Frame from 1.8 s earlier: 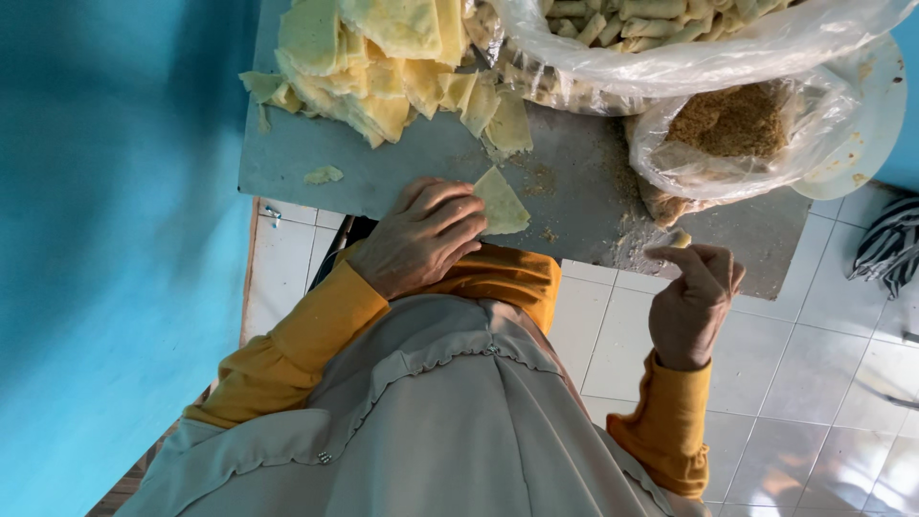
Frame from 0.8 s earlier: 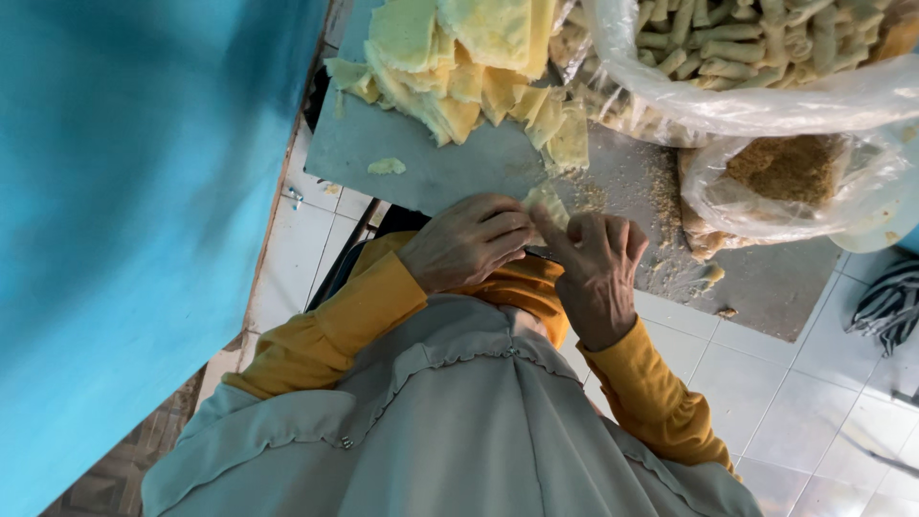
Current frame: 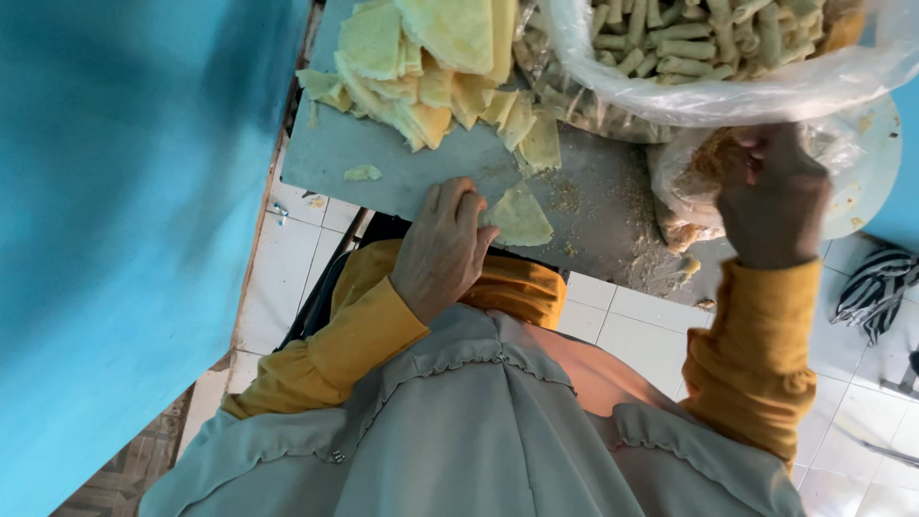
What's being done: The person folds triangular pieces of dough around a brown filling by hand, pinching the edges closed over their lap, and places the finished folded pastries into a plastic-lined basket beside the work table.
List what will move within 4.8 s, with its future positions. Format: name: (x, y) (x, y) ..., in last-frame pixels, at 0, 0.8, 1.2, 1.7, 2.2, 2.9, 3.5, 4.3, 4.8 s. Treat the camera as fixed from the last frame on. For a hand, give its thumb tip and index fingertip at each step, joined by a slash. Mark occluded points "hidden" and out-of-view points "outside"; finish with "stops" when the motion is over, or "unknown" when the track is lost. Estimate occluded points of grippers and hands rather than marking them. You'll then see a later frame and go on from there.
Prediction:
triangular dough wrapper: (518, 218) (519, 218) (523, 216) (517, 210) (517, 203) (526, 200) (524, 215) hidden hidden
left hand: (493, 234)/(481, 209) (492, 229)/(484, 220) (485, 249)/(505, 221) (500, 248)/(509, 230) (504, 238)/(511, 215) (508, 213)/(509, 202) (502, 235)/(506, 218) (479, 174)/(481, 138) (470, 170)/(478, 135)
right hand: (728, 154)/(735, 151) (553, 229)/(554, 210) (556, 227)/(557, 193) (525, 243)/(532, 204) (528, 220)/(529, 178) (534, 213)/(538, 181) (529, 220)/(534, 189) (570, 170)/(572, 154) (491, 80)/(506, 23)

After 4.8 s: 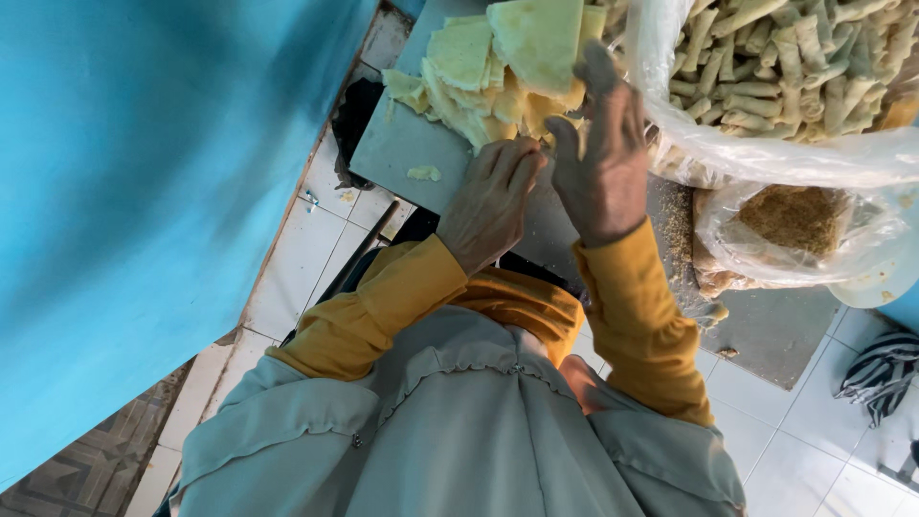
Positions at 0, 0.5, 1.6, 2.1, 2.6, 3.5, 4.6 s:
triangular dough wrapper: hidden hidden hidden hidden hidden (557, 217) (556, 244)
small stack of dough wrappers: hidden hidden (572, 231) (566, 257) (564, 286) (487, 158) (487, 158)
left hand: (522, 188)/(537, 155) (526, 180)/(538, 148) (553, 206)/(580, 185) (540, 248)/(563, 223) (563, 299)/(563, 247) (499, 196)/(494, 151) (521, 266)/(530, 258)
right hand: (561, 107)/(590, 56) (565, 32)/outside (595, 222)/(645, 171) (558, 280)/(591, 251) (576, 302)/(603, 270) (576, 230)/(591, 214) (698, 340)/(684, 323)

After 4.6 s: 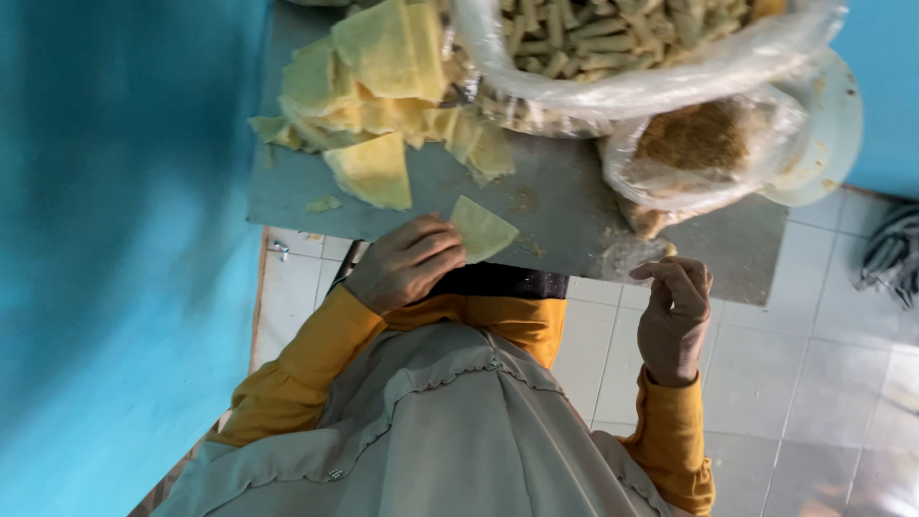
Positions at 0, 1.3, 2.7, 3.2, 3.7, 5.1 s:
right hand: (653, 282)/(632, 270) (659, 328)/(649, 272) (657, 175)/(643, 165) (676, 125)/(678, 115) (483, 256)/(473, 244) (489, 244)/(485, 191)

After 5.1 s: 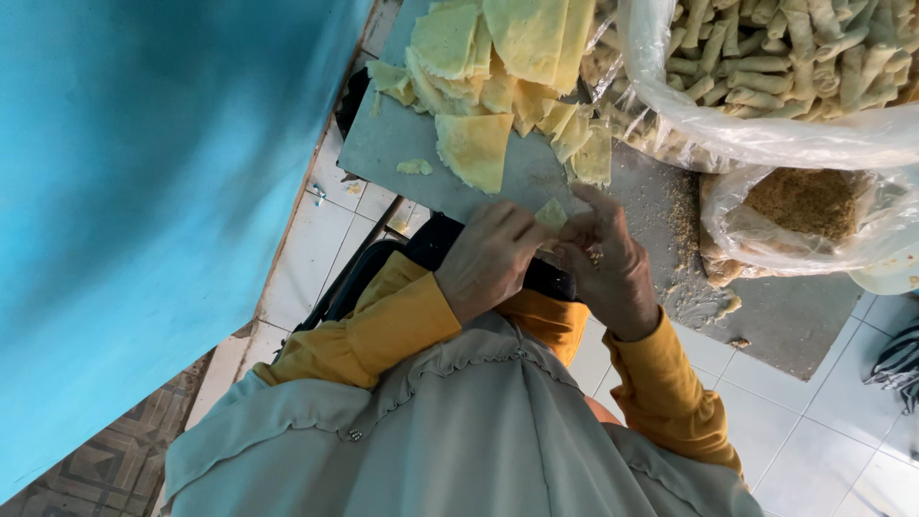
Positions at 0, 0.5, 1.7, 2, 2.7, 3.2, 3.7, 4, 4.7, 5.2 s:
triangular dough wrapper: (551, 224) (551, 228) (556, 217) (553, 199) hidden hidden hidden hidden hidden hidden
triangular dough wrapper: hidden hidden hidden hidden (466, 129) (513, 146) (556, 201) (590, 205) (627, 230) (630, 195)
triangular dough wrapper: hidden hidden hidden hidden hidden hidden hidden (521, 180) (560, 229) (480, 108)
small stack of dough wrappers: (475, 148) (475, 148) (475, 148) (475, 148) (458, 137) (482, 156) (482, 147) stops
left hand: (531, 254)/(542, 238) (533, 244)/(540, 231) (536, 256)/(542, 207) (504, 187)/(508, 131) (430, 141)/(442, 112) (469, 140)/(470, 106) (553, 211)/(553, 171) (502, 169)/(516, 160) (564, 233)/(588, 199) (494, 155)/(476, 76)
right hand: (559, 249)/(573, 195) (553, 242)/(568, 189) (563, 236)/(572, 199) (569, 211)/(574, 158) (469, 165)/(491, 108) (544, 156)/(559, 114) (573, 203)/(606, 163) (629, 215)/(646, 179) (673, 232)/(696, 184) (634, 232)/(655, 200)

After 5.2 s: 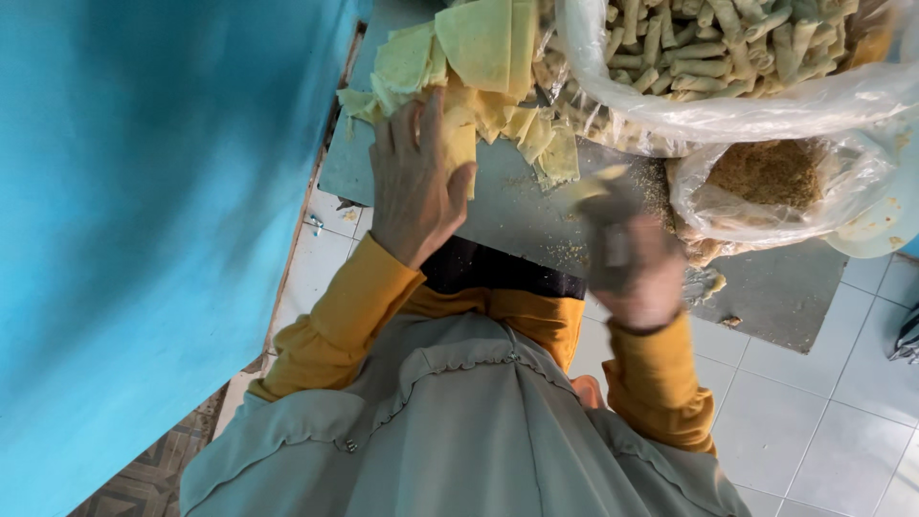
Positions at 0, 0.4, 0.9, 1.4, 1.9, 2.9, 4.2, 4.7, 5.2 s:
triangular dough wrapper: (596, 188) (541, 219) (530, 232) (528, 235) (523, 234) (530, 237) (525, 229) (528, 222) (532, 215)
left hand: (466, 166)/(438, 93) (512, 262)/(516, 233) (493, 256)/(500, 250) (489, 258)/(498, 251) (492, 257)/(501, 246) (496, 254)/(497, 249) (503, 270)/(515, 248) (515, 251)/(520, 237) (523, 230)/(521, 221)
right hand: (606, 223)/(618, 189) (667, 267)/(665, 244) (722, 350)/(704, 299) (603, 254)/(556, 219) (561, 252)/(519, 213) (679, 202)/(701, 184) (554, 257)/(555, 239) (539, 244)/(545, 192) (541, 235)/(542, 187)

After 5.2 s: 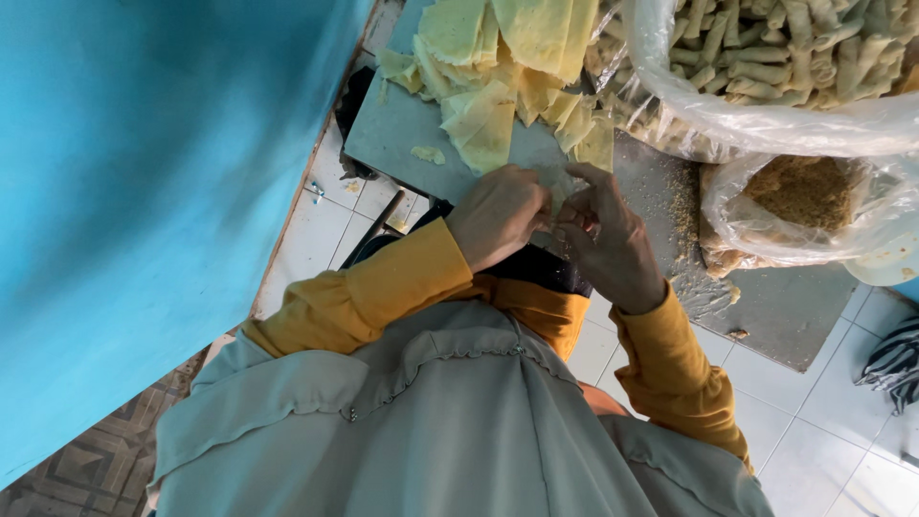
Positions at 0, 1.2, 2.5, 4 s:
triangular dough wrapper: (475, 111) (475, 111) (474, 114) (565, 217)
left hand: (543, 220)/(543, 210) (528, 237)/(530, 218) (457, 122)/(461, 99) (560, 210)/(579, 199)
right hand: (562, 228)/(571, 178) (565, 221)/(572, 187) (492, 171)/(501, 117) (593, 224)/(633, 163)

